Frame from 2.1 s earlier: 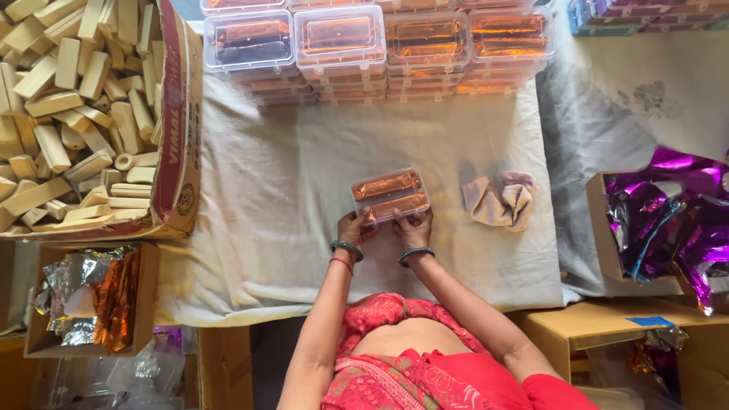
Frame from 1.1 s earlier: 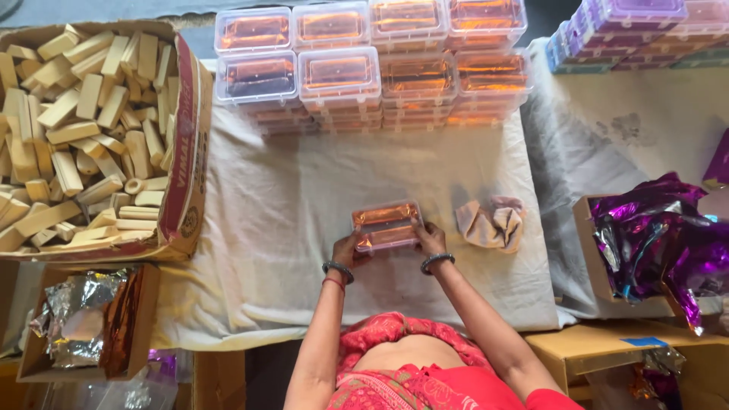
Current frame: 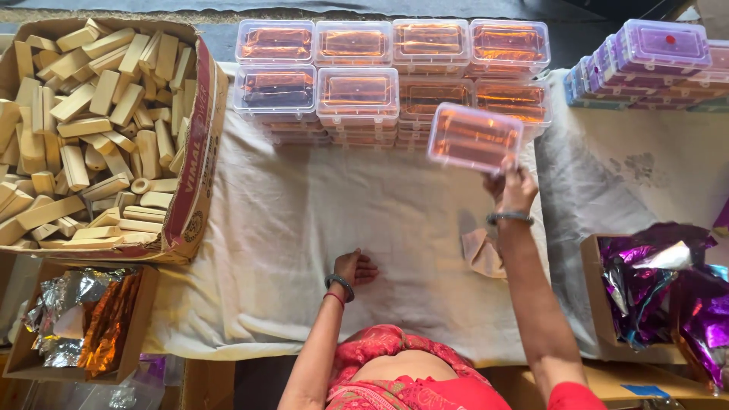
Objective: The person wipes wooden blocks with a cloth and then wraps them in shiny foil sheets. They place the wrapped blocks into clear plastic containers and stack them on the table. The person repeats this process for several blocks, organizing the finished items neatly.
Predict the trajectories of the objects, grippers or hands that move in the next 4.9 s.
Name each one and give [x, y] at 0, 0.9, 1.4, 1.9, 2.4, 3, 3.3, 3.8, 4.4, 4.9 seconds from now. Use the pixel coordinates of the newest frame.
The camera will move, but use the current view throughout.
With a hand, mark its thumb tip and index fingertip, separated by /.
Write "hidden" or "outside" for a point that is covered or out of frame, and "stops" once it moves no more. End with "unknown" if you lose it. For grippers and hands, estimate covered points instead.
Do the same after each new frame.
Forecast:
clear plastic container with orange foil-wrapped blocks: [475, 139] [444, 88] stops
pale pink wiping cloth: [483, 252] [483, 252] [483, 252] [483, 252] [483, 252] [493, 252] [442, 271] [435, 228] stops
left hand: [358, 247]/[368, 259] [359, 244]/[370, 255] [359, 244]/[369, 255] [356, 245]/[367, 255] [359, 243]/[368, 254] [360, 247]/[368, 257] [370, 282]/[375, 286] outside outside outside
right hand: [508, 159]/[507, 163] [474, 95]/[476, 102] [481, 98]/[490, 100] [415, 120]/[424, 91] [414, 112]/[421, 94] [482, 266]/[499, 243] [457, 286]/[454, 274] [427, 247]/[440, 223] [433, 239]/[449, 225] [438, 241]/[454, 229]

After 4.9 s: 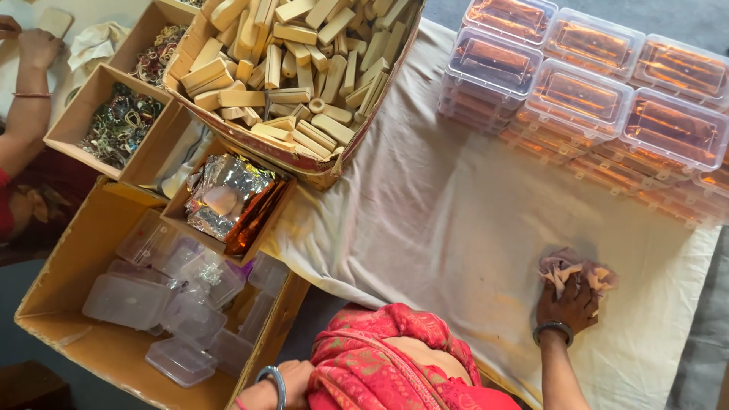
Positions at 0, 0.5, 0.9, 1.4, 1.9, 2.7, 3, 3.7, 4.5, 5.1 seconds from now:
pale pink wiping cloth: [575, 272] [568, 267] [566, 260] [565, 258] [571, 260] [582, 266] [592, 271] [640, 292] [509, 260] [481, 249]
grooved wooden block: hidden hidden hidden hidden hidden [288, 94] [432, 203] [468, 233] stops
grooved wooden block: hidden hidden hidden hidden hidden [306, 93] [443, 211] [516, 255] stops
left hand: [309, 403]/[311, 386] [278, 120]/[279, 116] [292, 135]/[280, 118] [314, 125]/[302, 112] [314, 153]/[311, 128] [309, 111]/[288, 109] [434, 221]/[421, 210] [475, 247]/[464, 231] [448, 259]/[440, 246] [444, 263]/[441, 256]
right hand: [548, 281]/[571, 277] [547, 282]/[569, 279] [544, 283]/[567, 279] [545, 283]/[566, 278] [544, 281]/[569, 277] [545, 283]/[572, 278] [544, 284]/[572, 279] [558, 281]/[597, 268] [462, 266]/[456, 250] [457, 266]/[453, 247]

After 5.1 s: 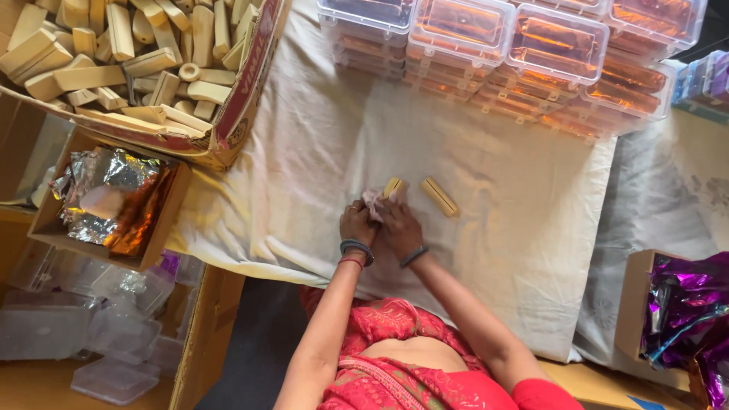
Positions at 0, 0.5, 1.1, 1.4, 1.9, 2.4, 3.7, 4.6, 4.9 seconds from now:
pale pink wiping cloth: [377, 204] [382, 194] [381, 196] [386, 186] [391, 177] [384, 197] [382, 209] [415, 179] [396, 207]
grooved wooden block: [391, 191] [382, 209] [397, 188] [391, 193] [390, 199] [393, 192] [386, 198] [398, 209] [396, 198]
left hand: [374, 221]/[371, 215] [382, 220]/[377, 210] [377, 212]/[373, 213] [380, 208]/[376, 209] [396, 214]/[383, 192] [372, 194]/[388, 204] [372, 199]/[384, 200] [393, 194]/[407, 208] [375, 193]/[397, 196]
right hand: [383, 222]/[377, 204] [386, 208]/[381, 192] [394, 222]/[384, 200] [391, 204]/[388, 185] [396, 186]/[394, 173] [390, 221]/[384, 203] [384, 232]/[382, 215] [407, 187]/[413, 183] [390, 231]/[389, 220]

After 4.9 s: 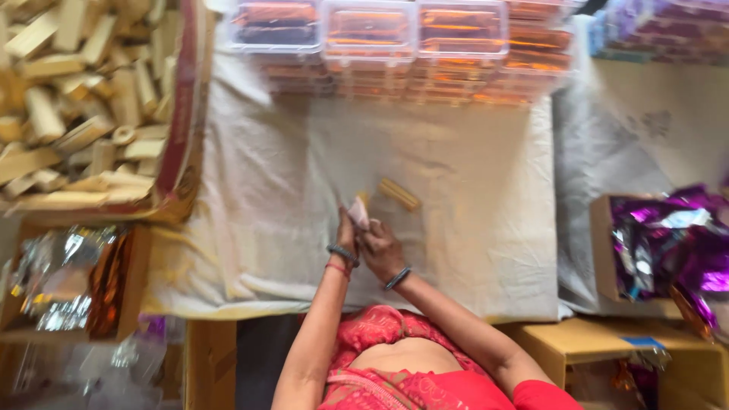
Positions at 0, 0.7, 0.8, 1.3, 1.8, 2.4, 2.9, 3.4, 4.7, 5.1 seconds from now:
pale pink wiping cloth: [359, 215] [371, 222] [394, 211] [381, 176] [389, 217] [376, 195] [387, 180] [389, 186] [383, 216] [375, 191]
grooved wooden block: [362, 205] [353, 206] [360, 205] [370, 214] [361, 207] [367, 215] [377, 227] [377, 205] [367, 222] [370, 213]
left hand: [341, 206]/[364, 203] [343, 201]/[361, 200] [349, 198]/[367, 201] [362, 199]/[375, 208] [357, 196]/[366, 201] [356, 196]/[374, 202] [371, 197]/[382, 214] [374, 196]/[388, 194] [347, 208]/[371, 203] [363, 197]/[382, 205]
right hand: [359, 240]/[356, 230] [373, 244]/[369, 235] [396, 229]/[392, 218] [377, 193]/[373, 179] [387, 232]/[382, 221] [371, 213]/[371, 196] [379, 191]/[377, 178] [387, 189]/[381, 182] [381, 238]/[377, 217] [376, 208]/[372, 187]

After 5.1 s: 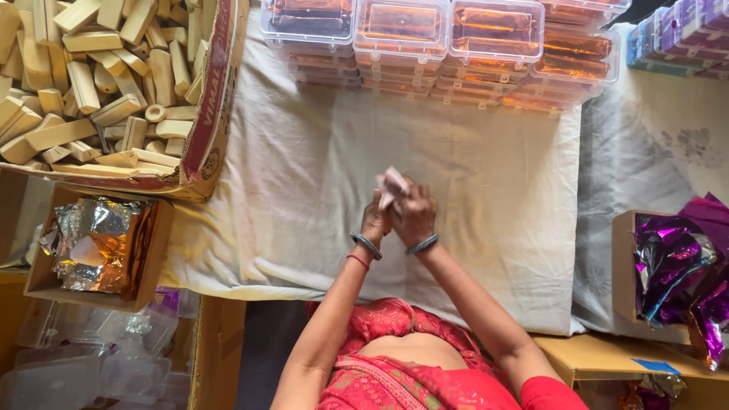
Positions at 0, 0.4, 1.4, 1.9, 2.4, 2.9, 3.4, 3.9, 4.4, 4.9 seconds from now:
pale pink wiping cloth: [392, 186] [410, 177] [408, 192] [397, 210] [391, 224] [412, 213] [398, 200] [497, 242] stops
grooved wooden block: [385, 207] [393, 207] [396, 225] [383, 209] [383, 208] [390, 206] [390, 211] [444, 204] [512, 186] [512, 186]
left hand: [379, 190]/[397, 200] [386, 191]/[401, 202] [397, 205]/[408, 222] [371, 189]/[389, 198] [374, 188]/[381, 192] [373, 187]/[381, 178] [373, 191]/[400, 192] [446, 220]/[425, 181] [454, 198]/[454, 174] [401, 203]/[405, 191]
right hand: [391, 202]/[389, 181] [406, 176]/[404, 166] [404, 190]/[398, 192] [394, 227]/[392, 209] [388, 237]/[381, 220] [407, 227]/[409, 217] [394, 217]/[397, 195] [484, 252]/[487, 238] stops

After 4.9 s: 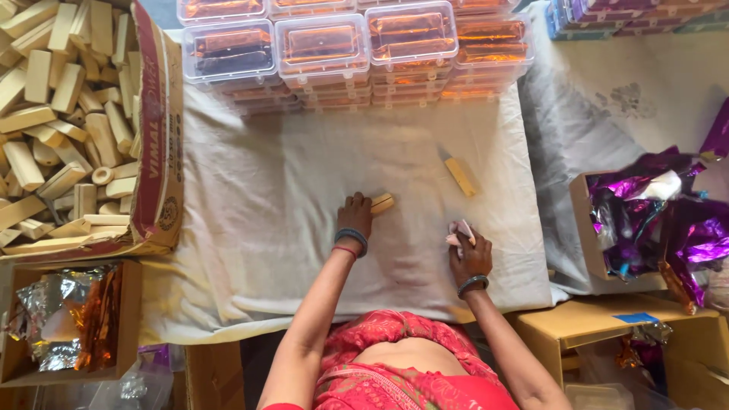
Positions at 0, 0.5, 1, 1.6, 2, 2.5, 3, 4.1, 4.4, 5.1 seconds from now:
pale pink wiping cloth: [460, 233] [376, 206] [379, 199] [372, 209] [378, 188] [366, 224] [390, 201] [404, 221] [372, 211] [364, 231]
grooved wooden block: [379, 205] [364, 221] [365, 220] [359, 223] [366, 213] [366, 208] [370, 224] [354, 220] stops
left hand: [367, 215]/[369, 203] [363, 228]/[359, 218] [366, 229]/[361, 221] [362, 219]/[359, 226] [374, 220]/[363, 217] [350, 203]/[364, 198] [366, 209]/[378, 218] [353, 204]/[364, 212] [351, 205]/[375, 215] [350, 209]/[364, 207]
right hand: [454, 246]/[457, 233] [375, 220]/[368, 199] [381, 214]/[375, 194] [376, 226]/[365, 206] [370, 197]/[373, 186] [368, 246]/[360, 221] [388, 195]/[386, 187] [398, 234]/[393, 213] [368, 222]/[365, 199] [368, 249]/[357, 222]

